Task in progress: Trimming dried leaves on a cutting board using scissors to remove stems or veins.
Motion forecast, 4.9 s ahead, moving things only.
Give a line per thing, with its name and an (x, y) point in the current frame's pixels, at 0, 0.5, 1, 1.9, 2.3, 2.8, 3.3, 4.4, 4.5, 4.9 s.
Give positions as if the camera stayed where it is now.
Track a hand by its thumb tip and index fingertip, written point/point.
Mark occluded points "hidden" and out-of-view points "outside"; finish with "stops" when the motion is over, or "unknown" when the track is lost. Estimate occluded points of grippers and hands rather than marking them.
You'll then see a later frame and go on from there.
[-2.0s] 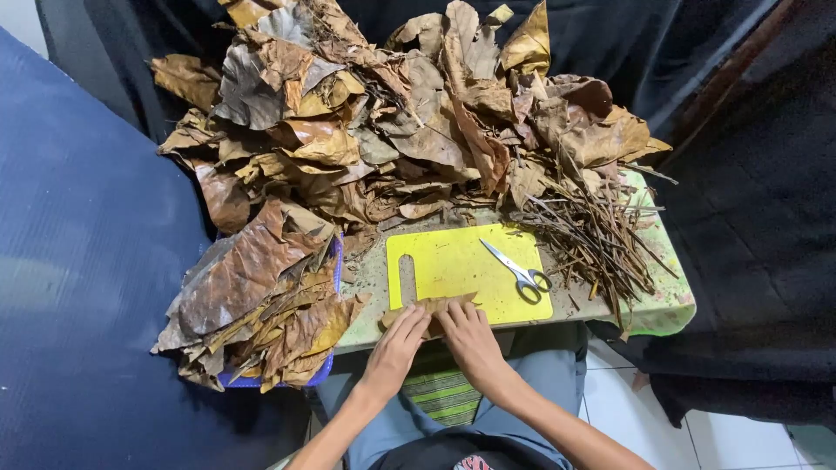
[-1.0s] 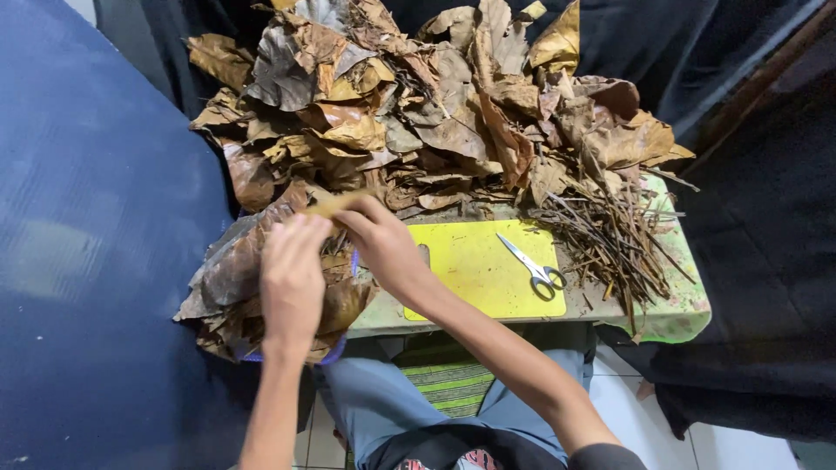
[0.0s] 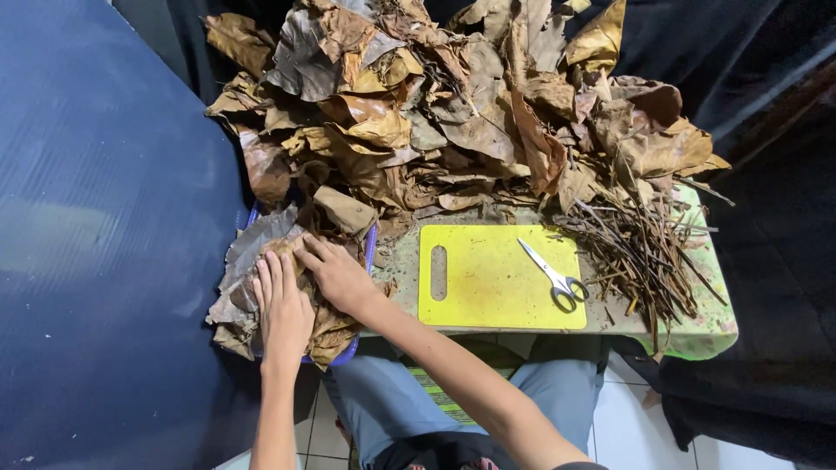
golden tan leaf piece: (286, 258) (287, 257) (304, 258) stops
reddish-brown dried leaf: (539, 149) (539, 149) (539, 149) (518, 188) (477, 267) (477, 267) (498, 273) stops
left hand: (297, 293)/(284, 255) (304, 284)/(287, 257) (447, 215)/(472, 183) (535, 221)/(554, 198) (486, 297)/(505, 269) (491, 292)/(500, 275) (483, 289)/(486, 288) (470, 284)/(481, 270) (494, 285)/(487, 265) (513, 303)/(489, 259)
right hand: (315, 268)/(296, 248) (315, 270)/(300, 251) (510, 187)/(514, 149) (544, 232)/(548, 211) (496, 298)/(504, 279) (498, 291)/(502, 290) (530, 276)/(535, 279) (515, 278)/(510, 265) (516, 280)/(508, 265) (513, 289)/(517, 263)

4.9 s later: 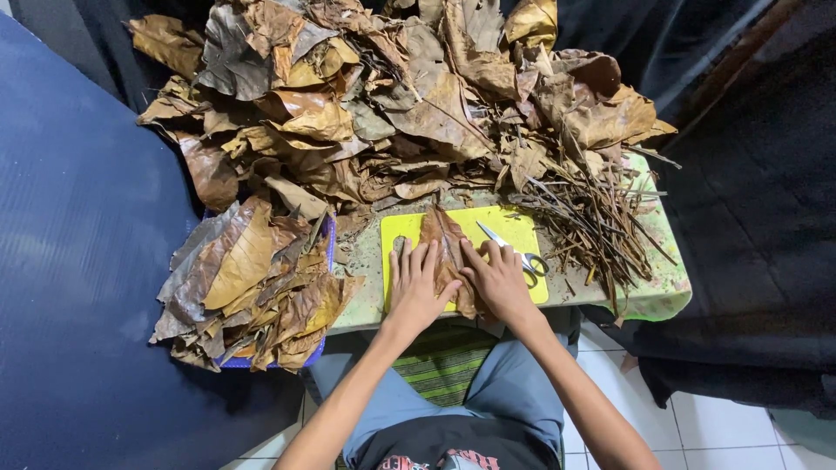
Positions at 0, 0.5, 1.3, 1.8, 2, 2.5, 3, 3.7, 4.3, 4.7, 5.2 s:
black-handled scissors: (521, 258) (521, 258) (497, 273) (517, 271) (518, 269) (519, 263) (535, 261) (511, 259) (510, 258) (515, 261) (523, 258)
reddish-brown dried leaf: (448, 257) (454, 263) (454, 265) (454, 262) (455, 263) (454, 261) (445, 261) (434, 264) (433, 260) (420, 254) (413, 260)
left hand: (461, 283)/(435, 242) (456, 285)/(435, 242) (459, 290)/(435, 245) (460, 295)/(434, 245) (461, 295)/(433, 246) (461, 295)/(433, 245) (420, 288)/(428, 251) (453, 287)/(430, 260) (467, 279)/(441, 247) (447, 267)/(438, 253) (433, 276)/(442, 249)
right hand: (462, 269)/(463, 243) (472, 274)/(470, 251) (513, 296)/(511, 268) (526, 295)/(534, 274) (529, 291)/(537, 272) (524, 284)/(534, 268) (534, 286)/(546, 269) (513, 285)/(518, 266) (513, 283)/(520, 264) (517, 284)/(524, 267) (524, 281)/(531, 264)

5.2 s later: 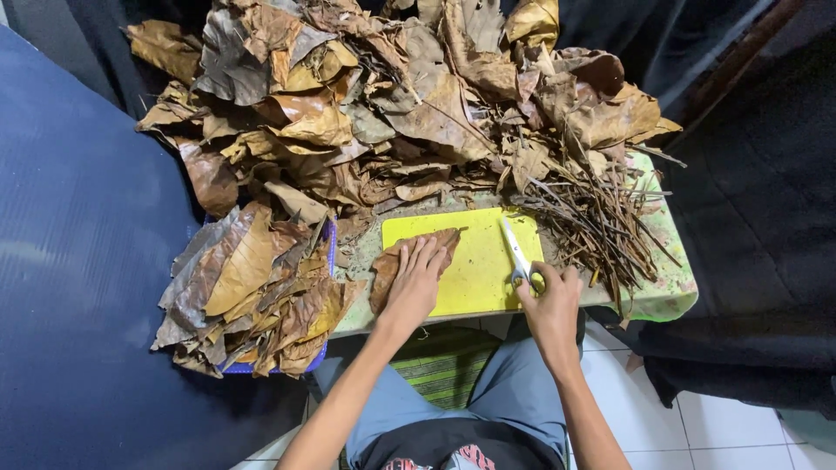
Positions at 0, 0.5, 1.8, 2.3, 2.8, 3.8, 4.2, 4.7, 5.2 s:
black-handled scissors: (520, 264) (510, 273) (520, 289) (496, 332) (495, 321) (510, 305) (504, 287) (490, 302) (504, 288)
left hand: (434, 278)/(442, 251) (439, 269)/(441, 257) (453, 284)/(464, 258) (464, 296)/(472, 264) (466, 298)/(472, 266) (466, 296)/(476, 268) (457, 303)/(473, 280) (453, 301)/(451, 285) (452, 299)/(451, 286)
right hand: (525, 282)/(532, 265) (516, 293)/(522, 274) (524, 313)/(532, 316) (494, 352)/(491, 363) (487, 334)/(495, 357) (509, 323)/(518, 342) (510, 306)/(519, 302) (497, 321)/(507, 317) (506, 309)/(521, 308)

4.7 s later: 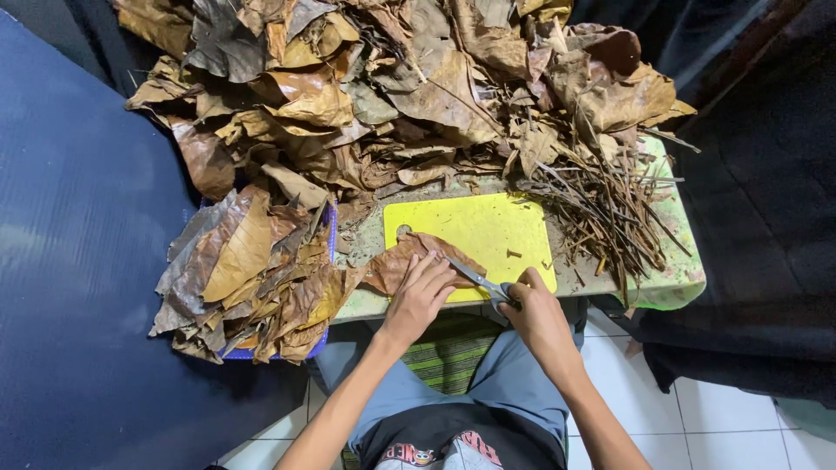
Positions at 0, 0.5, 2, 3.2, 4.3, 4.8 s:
black-handled scissors: (494, 289) (508, 275) (502, 262) (514, 238) stops
right hand: (500, 308)/(511, 305) (509, 296)/(525, 295) (504, 281)/(518, 281) (527, 258)/(531, 246) (517, 263)/(519, 261) (601, 201)/(597, 196)

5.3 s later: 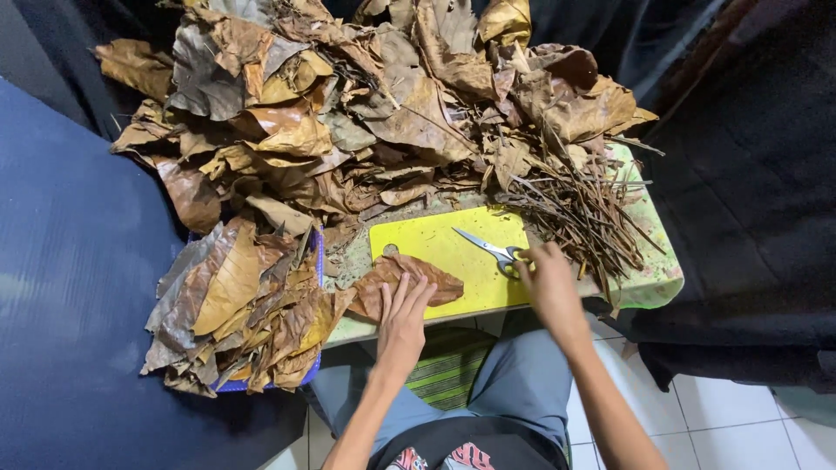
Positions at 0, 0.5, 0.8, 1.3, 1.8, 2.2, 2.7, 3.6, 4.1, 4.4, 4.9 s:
black-handled scissors: (500, 255) (500, 269) (509, 286) (524, 280) (527, 274) (526, 270) (513, 265) (503, 267) (497, 265) (495, 264) (489, 265)
reddish-brown dried leaf: (402, 281) (414, 253) (408, 245) stops
left hand: (422, 309)/(434, 285) (445, 278)/(449, 259) (447, 273)/(444, 259) (451, 278)/(445, 248) (452, 279)/(445, 249) (453, 279)/(444, 247) (451, 278)/(441, 247) (451, 278)/(441, 246) (442, 289)/(435, 264) stops
right hand: (518, 267)/(519, 261) (510, 288)/(520, 286) (521, 304)/(529, 305) (524, 298)/(551, 299) (529, 289)/(556, 290) (532, 285)/(560, 284) (517, 279)/(546, 277) (511, 285)/(537, 281) (502, 283)/(530, 279) (499, 280)/(525, 277) (494, 285)/(522, 278)

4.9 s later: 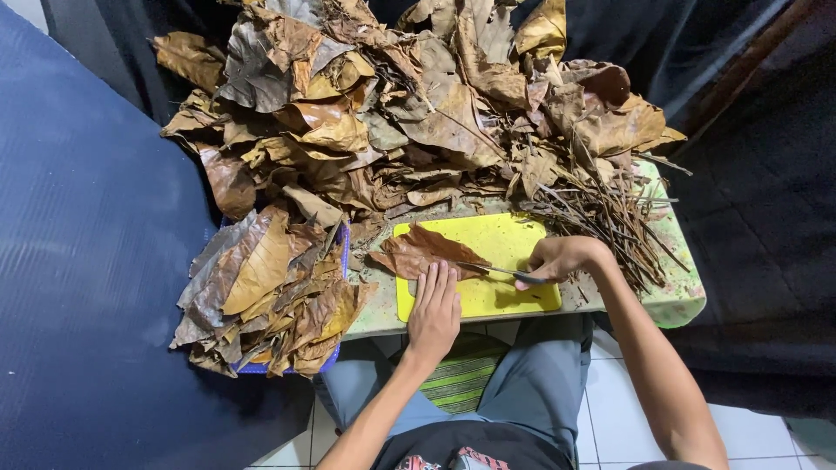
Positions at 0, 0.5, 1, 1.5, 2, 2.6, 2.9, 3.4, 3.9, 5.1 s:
black-handled scissors: (512, 273) (514, 278) (506, 275) (499, 272) (504, 278) (496, 275) (491, 273) (490, 274) (485, 274) (482, 273)
right hand: (517, 294)/(545, 288) (520, 298)/(544, 297) (516, 293)/(536, 293) (506, 291)/(523, 290) (513, 294)/(531, 296) (503, 296)/(523, 292) (498, 295)/(518, 288) (498, 293)/(518, 289) (491, 294)/(513, 292) (491, 290)/(512, 288)

